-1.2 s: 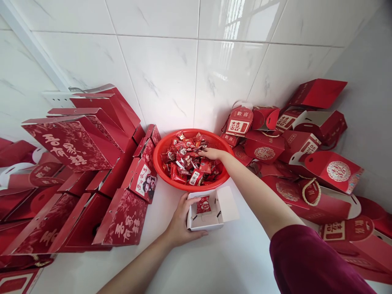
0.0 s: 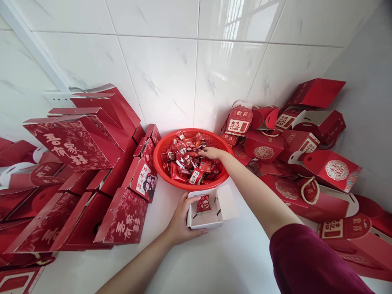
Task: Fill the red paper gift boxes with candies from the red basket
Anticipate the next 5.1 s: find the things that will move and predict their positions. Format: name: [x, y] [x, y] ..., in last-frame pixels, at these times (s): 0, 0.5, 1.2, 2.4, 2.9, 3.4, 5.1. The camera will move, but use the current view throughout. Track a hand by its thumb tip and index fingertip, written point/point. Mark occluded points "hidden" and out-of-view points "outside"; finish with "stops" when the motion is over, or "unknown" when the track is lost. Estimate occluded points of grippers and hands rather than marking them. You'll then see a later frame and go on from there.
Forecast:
dark red wrapped candy: hidden [204, 154] [202, 164] [202, 218] stops
right hand: [195, 154]/[197, 151] [204, 155]/[200, 156] [200, 165]/[199, 164] [211, 168]/[205, 170] unknown

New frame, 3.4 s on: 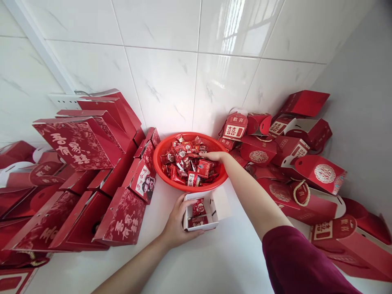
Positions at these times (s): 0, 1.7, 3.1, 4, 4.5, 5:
red gift box with white interior: [201, 212] [201, 212] [202, 212] [203, 215] [208, 232] [209, 239]
square red candy packet: [204, 168] hidden [201, 213] [202, 217] [206, 230] [204, 234]
orange-red wrapped candy: hidden hidden [203, 164] [209, 161] [210, 242] [212, 247]
left hand: [203, 232]/[197, 201] [204, 234]/[198, 202] [203, 231]/[196, 202] [206, 234]/[198, 203] [182, 221]/[187, 200] [195, 247]/[203, 222]

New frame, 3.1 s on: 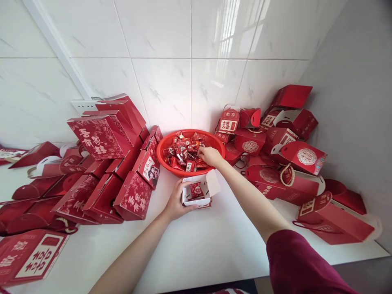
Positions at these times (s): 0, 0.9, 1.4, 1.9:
red gift box with white interior: [197, 191] [198, 193] [201, 204] [202, 208]
square red candy packet: [196, 190] [196, 192] [199, 201] [197, 202]
orange-red wrapped candy: [200, 154] [203, 150] [203, 212] [204, 214]
left hand: [198, 207]/[192, 183] [200, 208]/[194, 184] [180, 195]/[185, 182] [189, 211]/[198, 197]
right hand: [201, 155]/[198, 156] [207, 149]/[199, 148] [230, 171]/[226, 169] [225, 226]/[209, 192]

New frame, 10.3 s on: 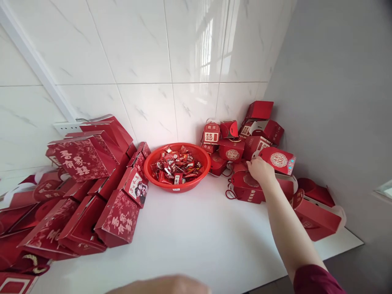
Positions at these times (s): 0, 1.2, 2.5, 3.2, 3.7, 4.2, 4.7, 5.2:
red gift box with round emblem and rope handle: [276, 161] [180, 220] [179, 218] [177, 216] [184, 217] [188, 221] [186, 221] [188, 227]
right hand: [249, 161]/[251, 163] [190, 206]/[194, 206] [188, 215]/[197, 219] [199, 210]/[195, 219] [198, 207]/[190, 208] [186, 216]/[193, 222] [188, 233]/[189, 229] [185, 218]/[182, 214]

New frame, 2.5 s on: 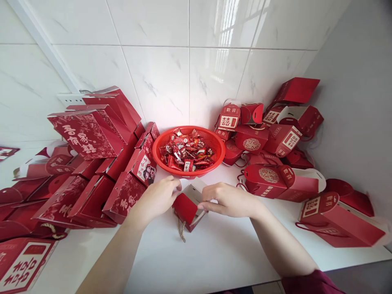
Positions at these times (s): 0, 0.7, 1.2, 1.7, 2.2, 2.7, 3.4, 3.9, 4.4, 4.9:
red gift box with round emblem and rope handle: [189, 207] [187, 205] [194, 206] [198, 210] [195, 210] [197, 217] [196, 210] [195, 199] [193, 197] [189, 194]
left hand: [176, 189]/[179, 194] [181, 190]/[168, 200] [181, 194]/[182, 189] [182, 201]/[178, 204] [183, 196]/[177, 197] [190, 225]/[183, 221] [200, 221]/[191, 184] [197, 217]/[187, 179] [195, 212]/[183, 177] [191, 207]/[182, 178]
right hand: [200, 207]/[209, 212] [212, 202]/[207, 210] [210, 197]/[200, 197] [196, 207]/[204, 212] [198, 222]/[198, 218] [195, 208]/[192, 203] [192, 187]/[193, 189] [206, 181]/[199, 188] [191, 160]/[192, 158] [196, 147]/[199, 149]

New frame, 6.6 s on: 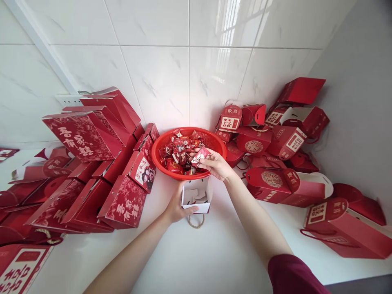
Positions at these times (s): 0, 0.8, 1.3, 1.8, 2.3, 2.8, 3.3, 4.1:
red and white candy packet: [201, 156] [200, 160] [201, 158] [198, 154] [200, 153] [197, 155] [195, 194] [192, 195]
left hand: [198, 208]/[191, 181] [201, 219]/[194, 188] [201, 215]/[191, 184] [199, 213]/[189, 182] [199, 212]/[188, 182] [199, 212]/[189, 181] [198, 210]/[189, 181] [195, 211]/[189, 182]
right hand: [201, 160]/[196, 151] [202, 166]/[203, 163] [201, 165]/[199, 160] [204, 154]/[201, 155] [204, 154]/[199, 152] [205, 153]/[200, 157] [206, 151]/[199, 157] [191, 149]/[191, 145]

